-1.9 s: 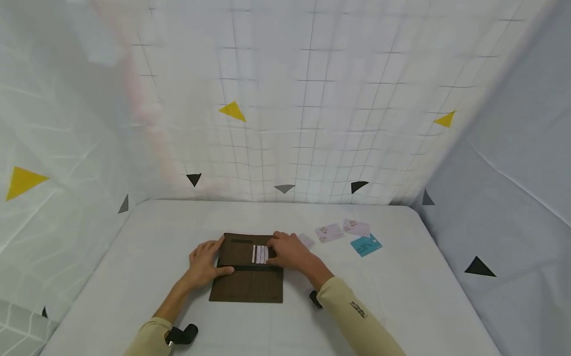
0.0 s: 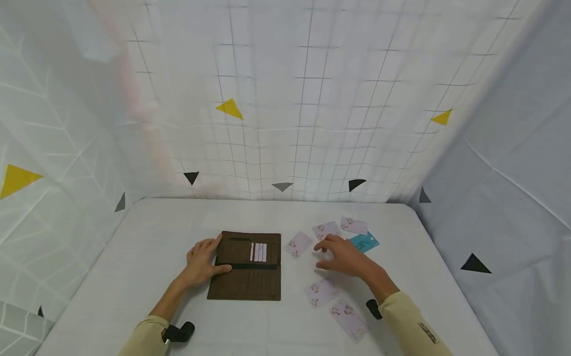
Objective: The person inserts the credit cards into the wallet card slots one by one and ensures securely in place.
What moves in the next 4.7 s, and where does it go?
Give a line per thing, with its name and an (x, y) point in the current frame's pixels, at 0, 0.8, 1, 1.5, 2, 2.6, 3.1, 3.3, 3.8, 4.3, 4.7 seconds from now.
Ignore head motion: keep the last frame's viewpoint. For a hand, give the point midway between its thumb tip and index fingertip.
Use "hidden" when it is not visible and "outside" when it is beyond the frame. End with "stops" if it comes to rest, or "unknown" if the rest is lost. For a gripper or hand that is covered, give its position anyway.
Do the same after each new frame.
pink floral card: (322, 292) (321, 294) (321, 295) (320, 291) (318, 284) (318, 285) (319, 287) (320, 288) (318, 285) (309, 272) (298, 260)
right hand: (321, 260) (332, 293) (332, 293) (330, 289) (329, 284) (331, 286) (330, 288) (331, 289) (329, 286) (320, 274) (309, 263)

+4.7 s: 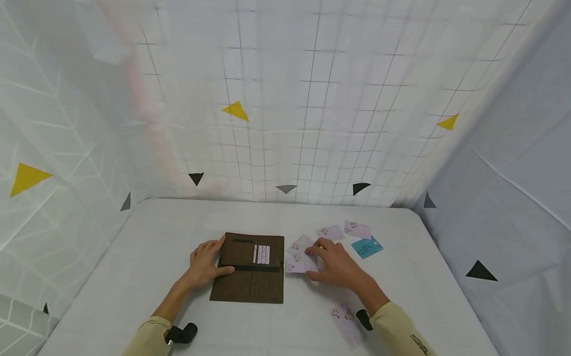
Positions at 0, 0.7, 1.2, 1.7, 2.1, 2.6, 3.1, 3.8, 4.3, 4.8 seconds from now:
pink floral card: (301, 263) (286, 251) (284, 251) (283, 255) (283, 256) (284, 256) (282, 256) (275, 255) stops
right hand: (312, 266) (296, 254) (293, 252) (292, 257) (290, 257) (289, 257) (297, 259) (287, 257) stops

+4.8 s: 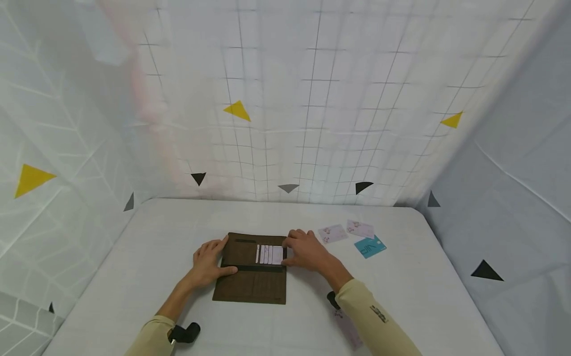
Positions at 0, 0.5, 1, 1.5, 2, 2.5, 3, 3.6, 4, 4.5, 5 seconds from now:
brown leather wallet: (252, 268) (252, 268) (252, 268) (252, 268) (252, 268) (252, 268) (254, 269) (258, 267) (262, 265) stops
pink floral card: (300, 249) (300, 249) (300, 249) (300, 249) (300, 249) (300, 249) (303, 250) (311, 254) (318, 259) stops
left hand: (239, 252) (240, 252) (239, 252) (240, 253) (240, 253) (240, 253) (241, 252) (245, 250) (248, 248) (252, 246) (253, 246)
right hand: (289, 257) (280, 259) (288, 259) (285, 259) (282, 258) (282, 258) (303, 247) (320, 250) (329, 258) (330, 256) (332, 261)

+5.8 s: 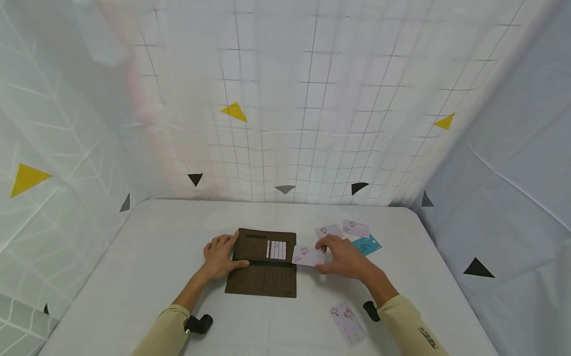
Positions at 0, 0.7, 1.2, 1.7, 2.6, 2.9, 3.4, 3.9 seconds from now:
pink floral card: (309, 256) (289, 272) (280, 280) (279, 280) (277, 280) (277, 279) (272, 280) (268, 279)
right hand: (322, 260) (302, 275) (293, 282) (290, 283) (287, 283) (291, 281) (286, 282) (276, 282)

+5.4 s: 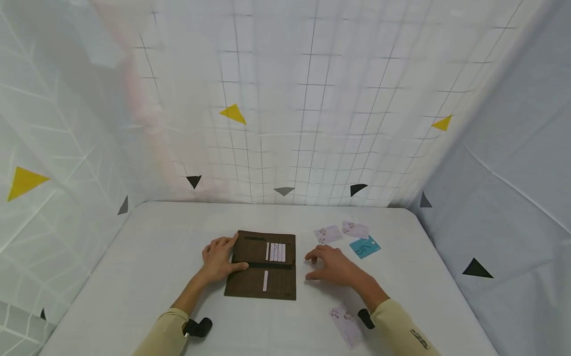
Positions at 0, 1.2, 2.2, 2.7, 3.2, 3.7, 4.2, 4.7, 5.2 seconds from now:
teal VIP card: (365, 247) (361, 250) (353, 254) (353, 257) (353, 259) stops
right hand: (312, 270) (362, 258) stops

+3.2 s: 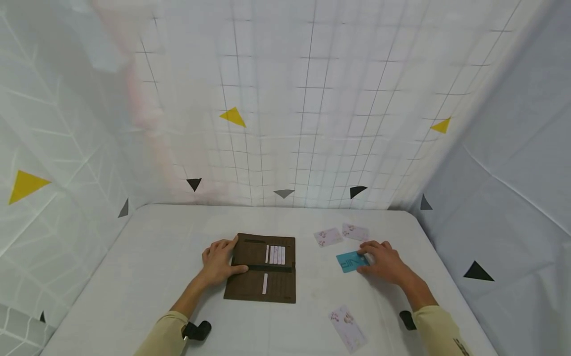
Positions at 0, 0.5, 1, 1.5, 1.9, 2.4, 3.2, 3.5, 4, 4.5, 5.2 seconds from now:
teal VIP card: (352, 261) (350, 261) (350, 262) (350, 263) (349, 263) (347, 263) (345, 265) (344, 264) (337, 264) (320, 268) (299, 276)
right hand: (364, 261) (365, 260) (366, 263) (365, 261) (364, 261) (362, 263) (361, 265) (360, 266) (354, 267) (338, 271) (317, 278)

